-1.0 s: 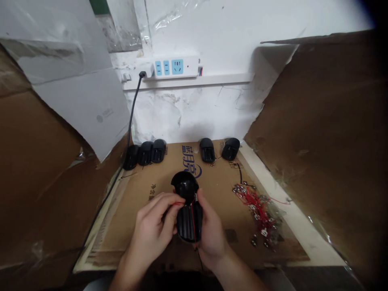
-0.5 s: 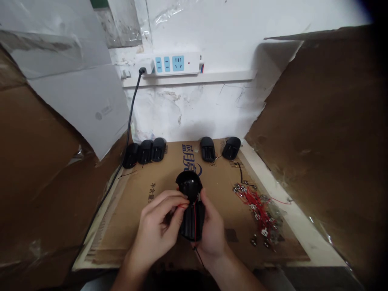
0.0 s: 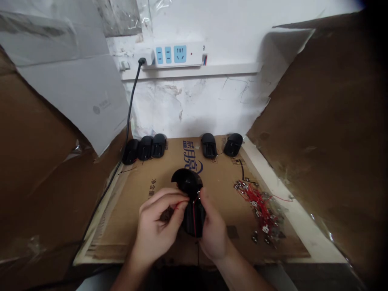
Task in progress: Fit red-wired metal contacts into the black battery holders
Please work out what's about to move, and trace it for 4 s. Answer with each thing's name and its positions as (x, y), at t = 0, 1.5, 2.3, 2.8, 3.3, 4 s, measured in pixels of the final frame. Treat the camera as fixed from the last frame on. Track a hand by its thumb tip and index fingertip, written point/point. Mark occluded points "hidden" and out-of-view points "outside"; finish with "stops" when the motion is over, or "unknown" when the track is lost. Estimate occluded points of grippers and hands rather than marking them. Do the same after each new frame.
black battery holder: (191, 202) (188, 204) (188, 204) (187, 204) (177, 197) hidden
red-wired metal contact: (186, 202) (182, 198) (182, 202) (177, 201) hidden hidden
left hand: (183, 203)/(191, 201) (187, 204)/(185, 203) (186, 204)/(185, 205) (185, 206)/(175, 192) (176, 215)/(163, 166) outside
right hand: (202, 187)/(181, 187) (196, 192)/(183, 192) (195, 193)/(181, 193) (194, 194)/(176, 191) (178, 211)/(174, 184) (239, 186)/(236, 186)

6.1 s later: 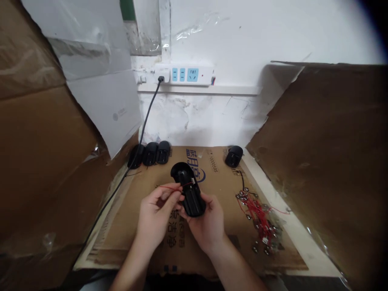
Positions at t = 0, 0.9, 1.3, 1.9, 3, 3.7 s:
black battery holder: (189, 190) (193, 193) (190, 195) (195, 196) (186, 200) hidden
red-wired metal contact: (180, 187) (185, 193) (183, 194) (188, 196) (181, 195) hidden
left hand: (181, 191)/(180, 187) (180, 198)/(186, 194) (179, 199)/(183, 195) (184, 200)/(189, 200) (181, 199)/(174, 186) (147, 181)/(146, 183)
right hand: (200, 190)/(187, 189) (203, 189)/(188, 193) (201, 192)/(185, 193) (204, 193)/(190, 193) (198, 195)/(180, 188) (225, 195)/(228, 206)

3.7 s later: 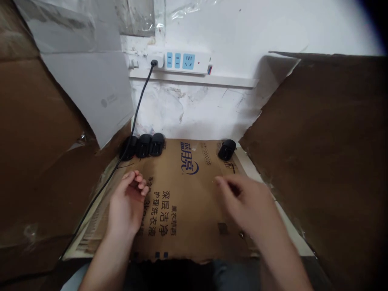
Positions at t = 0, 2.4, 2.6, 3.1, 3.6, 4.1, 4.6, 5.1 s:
black battery holder: (227, 150) (239, 152) (235, 153) (222, 147) (181, 199) (181, 199) (191, 201) (187, 205)
red-wired metal contact: hidden (186, 204) (199, 213) (185, 202) (168, 189) (163, 188) (168, 190) (173, 190)
left hand: (138, 173)/(137, 175) (183, 204)/(188, 206) (193, 216)/(201, 219) (190, 198)/(195, 199) (168, 187)/(170, 188) (164, 185)/(164, 185) (169, 187)/(169, 179) (175, 191)/(175, 184)
right hand: (216, 186)/(218, 196) (235, 154)/(245, 151) (232, 153)/(244, 149) (223, 151)/(230, 145) (186, 181)/(175, 187) (189, 179)/(172, 187) (188, 189)/(187, 187) (192, 187)/(181, 185)

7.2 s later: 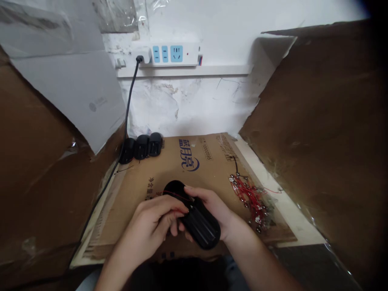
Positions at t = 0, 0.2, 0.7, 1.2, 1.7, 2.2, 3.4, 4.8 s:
black battery holder: (193, 215) (193, 215) (193, 214) (192, 216) (196, 208) (193, 206) (194, 202) (190, 206)
red-wired metal contact: (184, 213) (185, 213) (185, 212) (185, 217) (188, 210) (189, 204) (187, 200) (185, 205)
left hand: (175, 209)/(187, 214) (176, 208)/(187, 215) (177, 210)/(188, 215) (177, 213)/(191, 217) (181, 207)/(192, 205) (188, 200)/(170, 196) (182, 201)/(186, 202) (181, 205)/(185, 211)
right hand: (183, 187)/(176, 211) (184, 186)/(177, 211) (184, 186)/(177, 210) (183, 189)/(175, 213) (194, 182)/(181, 176) (196, 185)/(185, 171) (199, 182)/(191, 170) (190, 187)/(183, 173)

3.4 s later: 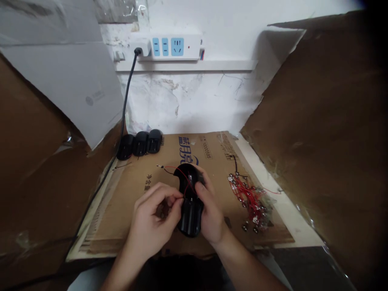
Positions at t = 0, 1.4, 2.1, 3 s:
left hand: (178, 199)/(182, 200) (177, 203)/(181, 209) (180, 203)/(183, 205) (186, 204)/(188, 183)
right hand: (196, 181)/(188, 168) (187, 185)/(180, 171) (188, 185)/(178, 172) (198, 203)/(192, 172)

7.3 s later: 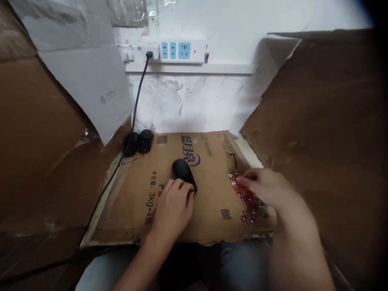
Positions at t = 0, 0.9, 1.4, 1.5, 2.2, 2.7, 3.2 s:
black battery holder: (184, 175) (180, 175) (180, 175) (180, 175) (193, 168) (192, 174) (189, 177)
red-wired metal contact: hidden (243, 165) (186, 181) (185, 174) (178, 173) (173, 173) (178, 176)
left hand: (191, 191)/(195, 191) (194, 189)/(198, 188) (194, 188)/(194, 181) (187, 184)/(187, 178) (162, 170)/(159, 188) (169, 174)/(179, 171) (179, 177)/(181, 174)

